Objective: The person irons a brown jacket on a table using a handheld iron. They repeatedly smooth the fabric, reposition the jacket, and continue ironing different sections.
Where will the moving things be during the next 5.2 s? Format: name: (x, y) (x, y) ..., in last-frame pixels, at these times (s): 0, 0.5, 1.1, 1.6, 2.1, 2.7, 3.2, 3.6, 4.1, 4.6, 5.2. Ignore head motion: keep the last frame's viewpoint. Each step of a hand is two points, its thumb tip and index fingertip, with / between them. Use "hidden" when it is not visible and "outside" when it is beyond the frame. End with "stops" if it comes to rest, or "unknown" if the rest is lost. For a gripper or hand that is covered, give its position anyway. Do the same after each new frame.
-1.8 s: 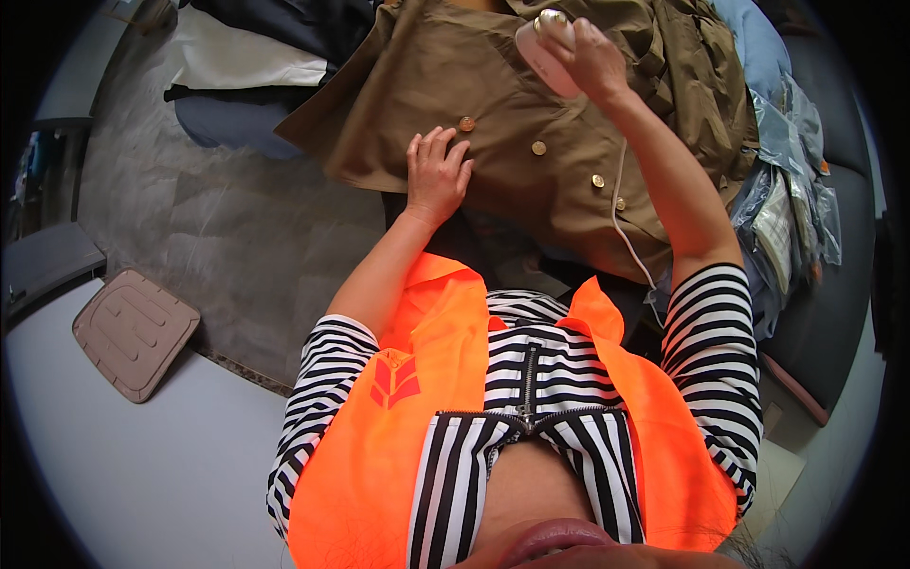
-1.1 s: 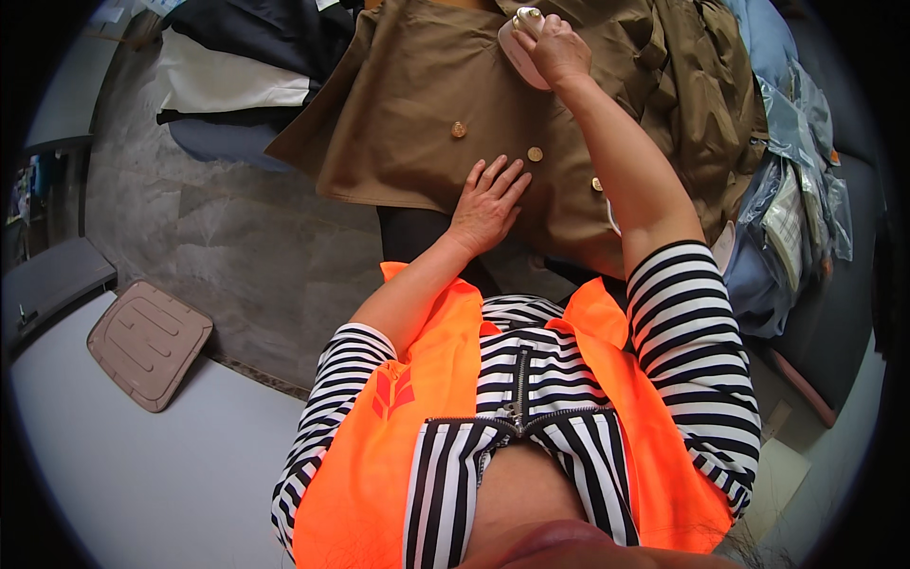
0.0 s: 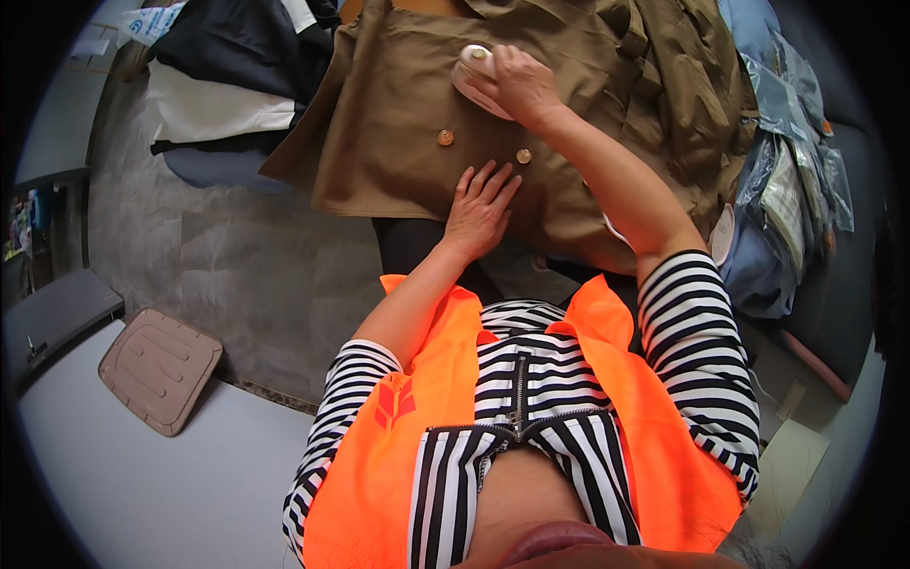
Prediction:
pink handheld iron: (482, 81) (462, 38) (561, 102) (576, 97) (614, 118) (645, 134) (639, 164) (663, 192) (661, 236) (665, 231) (668, 249)
left hand: (506, 214)/(518, 179) (500, 215)/(516, 179) (495, 217)/(513, 181) (490, 217)/(511, 179) (485, 214)/(509, 178) (482, 213)/(506, 177) (574, 192)/(583, 177) (579, 201)/(594, 174) (560, 193)/(576, 167) (640, 175)/(645, 173) (629, 167)/(638, 146)
right hand: (469, 79)/(498, 58) (438, 32)/(475, 17) (551, 92)/(581, 83) (565, 87)/(593, 78) (612, 112)/(639, 111) (642, 118)/(666, 124) (636, 153)/(658, 152) (661, 179)/(681, 180) (661, 226)/(681, 228) (667, 222)/(686, 231) (668, 236)/(687, 248)

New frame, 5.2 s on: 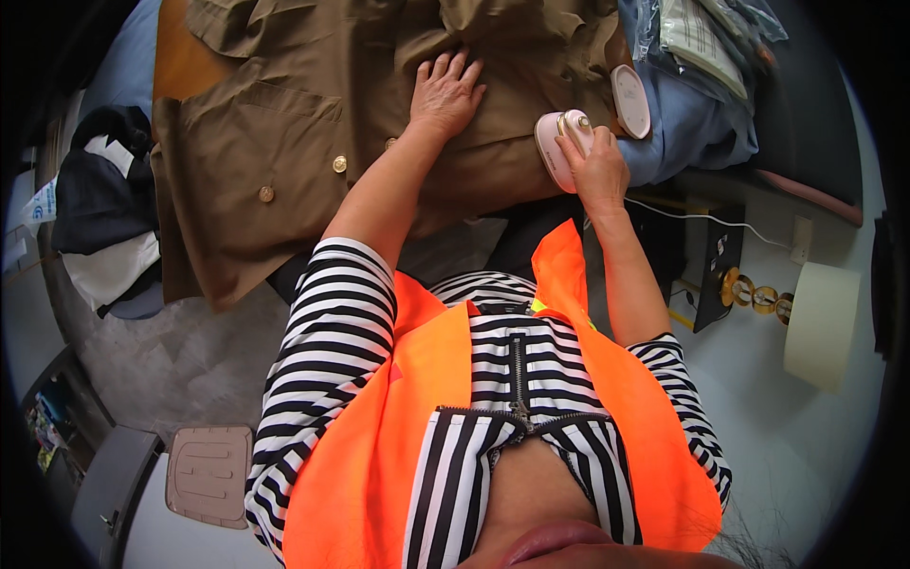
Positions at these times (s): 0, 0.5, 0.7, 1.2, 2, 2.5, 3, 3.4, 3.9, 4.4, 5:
pink handheld iron: (564, 149) (547, 114) (580, 122) (529, 107) (645, 142) (623, 138) (334, 104) (308, 113) (273, 100) (253, 150) (219, 124)
brown jacket with gold buttons: (380, 111) (380, 111) (380, 111) (380, 111) (391, 90) (388, 107) stops
left hand: (481, 87)/(478, 61) (464, 100)/(453, 69) (464, 98)/(454, 68) (466, 101)/(454, 70) (542, 118)/(535, 84) (511, 144)/(512, 111) (414, 184)/(404, 147) (415, 200)/(413, 161) (424, 204)/(423, 166) stops
right hand: (556, 137)/(589, 137) (536, 99)/(572, 94) (568, 103)/(603, 103) (519, 91)/(557, 83) (649, 133)/(669, 137) (627, 134)/(649, 130) (325, 106)/(346, 71) (296, 117)/(312, 82) (256, 104)/(277, 69) (244, 160)/(258, 126) (200, 133)/(220, 94)

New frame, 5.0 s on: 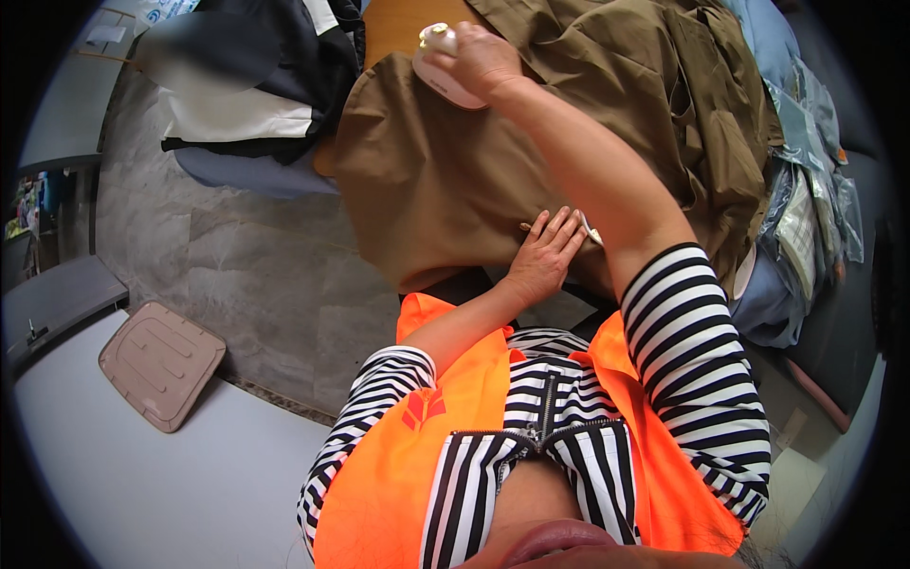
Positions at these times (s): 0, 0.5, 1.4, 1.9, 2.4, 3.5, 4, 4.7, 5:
pink handheld iron: (445, 67) (537, 139) (501, 96) (460, 84) (533, 65) (744, 272) (738, 265) (730, 251) (737, 256)
brown jacket with gold buttons: (562, 156) (562, 156) (562, 156) (562, 156) (562, 156) (615, 169) (591, 136) (586, 140) (576, 141)
left hand: (563, 260)/(580, 230) (567, 260)/(586, 228) (572, 259)/(589, 227) (572, 262)/(589, 230) (565, 260)/(588, 229) (517, 230)/(546, 193) (466, 178)/(471, 136) (466, 175)/(464, 133) (474, 178)/(469, 138)
right hand: (426, 59)/(463, 42) (529, 134)/(560, 117) (491, 92)/(524, 75) (446, 83)/(481, 63) (518, 51)/(559, 46) (755, 259)/(763, 273) (750, 252)/(758, 266) (742, 236)/(754, 247) (751, 245)/(763, 246)

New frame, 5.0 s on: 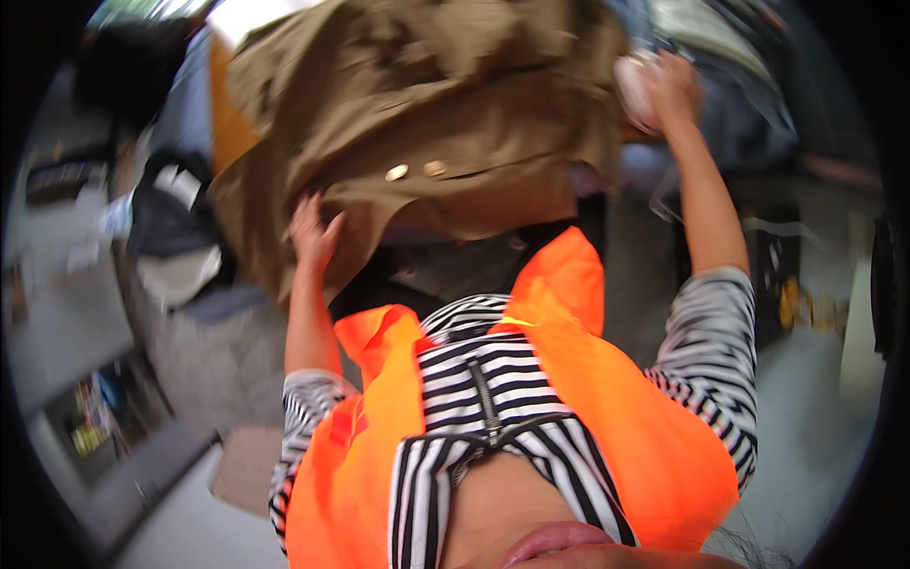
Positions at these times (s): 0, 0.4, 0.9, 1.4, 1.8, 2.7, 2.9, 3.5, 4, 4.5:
brown jacket with gold buttons: (412, 121) (395, 101) stops
black and white garment: (178, 239) (178, 239) (178, 239) (186, 239) (189, 235) (204, 235) (184, 239) (130, 263) (113, 273) (158, 237)
left hand: (340, 215)/(318, 191) (287, 229)/(274, 217) (225, 273)/(232, 282) (220, 252)/(227, 247) (231, 249)/(236, 249) (204, 293)/(211, 291) (207, 294)/(215, 294) (184, 303)/(199, 294) (108, 311)/(111, 309) (140, 265)/(143, 264)
right hand: (639, 68)/(656, 59) (549, 174)/(562, 146) (542, 187)/(548, 150) (543, 187)/(551, 149) (545, 188)/(554, 149) (268, 251)/(249, 246) (253, 252)/(242, 250) (87, 291)/(80, 291) (49, 267)/(50, 265) (178, 139)/(179, 142)

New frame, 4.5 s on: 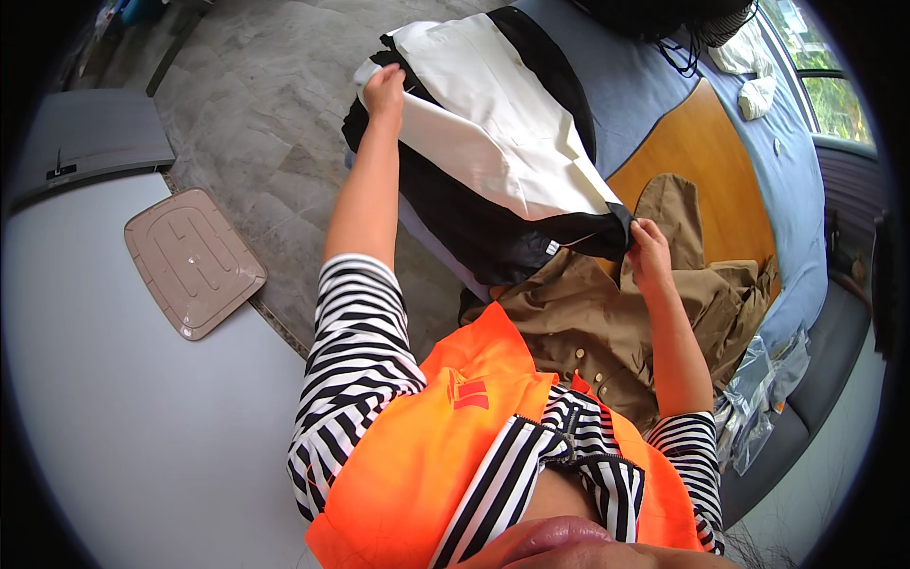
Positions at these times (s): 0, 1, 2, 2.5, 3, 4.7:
brown jacket with gold buttons: (633, 320) (633, 320) (633, 320) (602, 324) (607, 317) (712, 316)
black and white garment: (491, 149) (481, 157) (473, 168) (483, 143) stops
left hand: (400, 72)/(397, 68) (382, 134)/(374, 129) (497, 231)/(488, 225) (453, 274)/(453, 268) (466, 328)/(467, 305) (652, 305)/(660, 304)
right hand: (634, 220)/(631, 223) (536, 255)/(538, 259) (594, 384)/(597, 381) (566, 411)/(567, 409) (571, 385)/(566, 378) (775, 404)/(776, 393)

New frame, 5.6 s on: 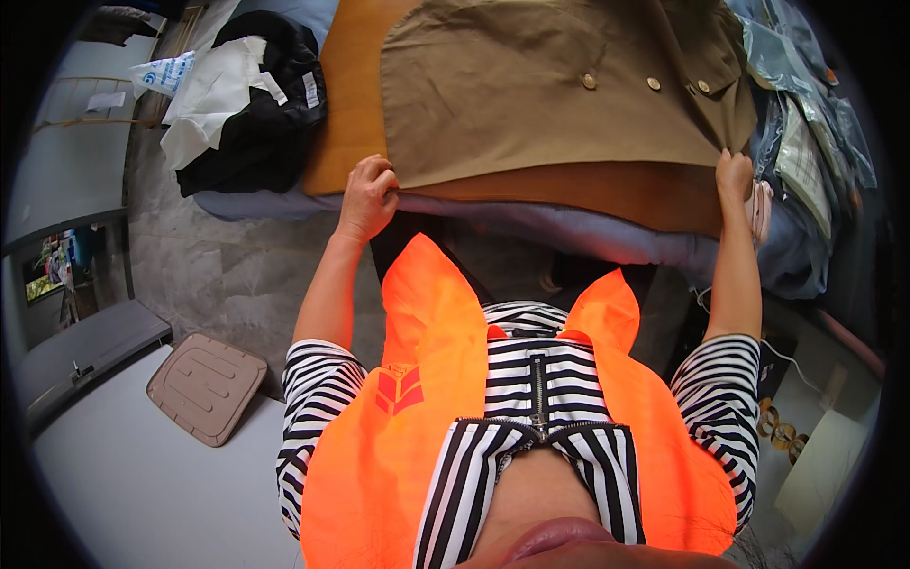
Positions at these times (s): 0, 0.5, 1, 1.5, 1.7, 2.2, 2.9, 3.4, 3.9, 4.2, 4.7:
pink handheld iron: (761, 212) (761, 212) (761, 212) (761, 212) (761, 212) (761, 212) (761, 212) (761, 212) (761, 212) (761, 212) (740, 203)
brown jacket with gold buttons: (569, 78) (566, 67) (578, 71) (582, 63) (572, 79) stops
left hand: (390, 190)/(391, 185) (389, 118)/(386, 113) (433, 5)/(424, 11) outside (469, 10)/outside (427, 113)/(417, 90) (509, 305)/(513, 299) (496, 334)/(498, 331) (498, 297)/(499, 291) (497, 259)/(499, 251) (454, 216)/(459, 212)
right hand: (722, 148)/(729, 158) (592, 134)/(597, 120) (551, 148)/(556, 126) (550, 149)/(555, 128) (548, 147)/(553, 125) (544, 133)/(548, 107) (600, 377)/(607, 371) (655, 231)/(648, 232) (601, 350)/(601, 347) (729, 244)/(734, 248) (747, 181)/(755, 189)

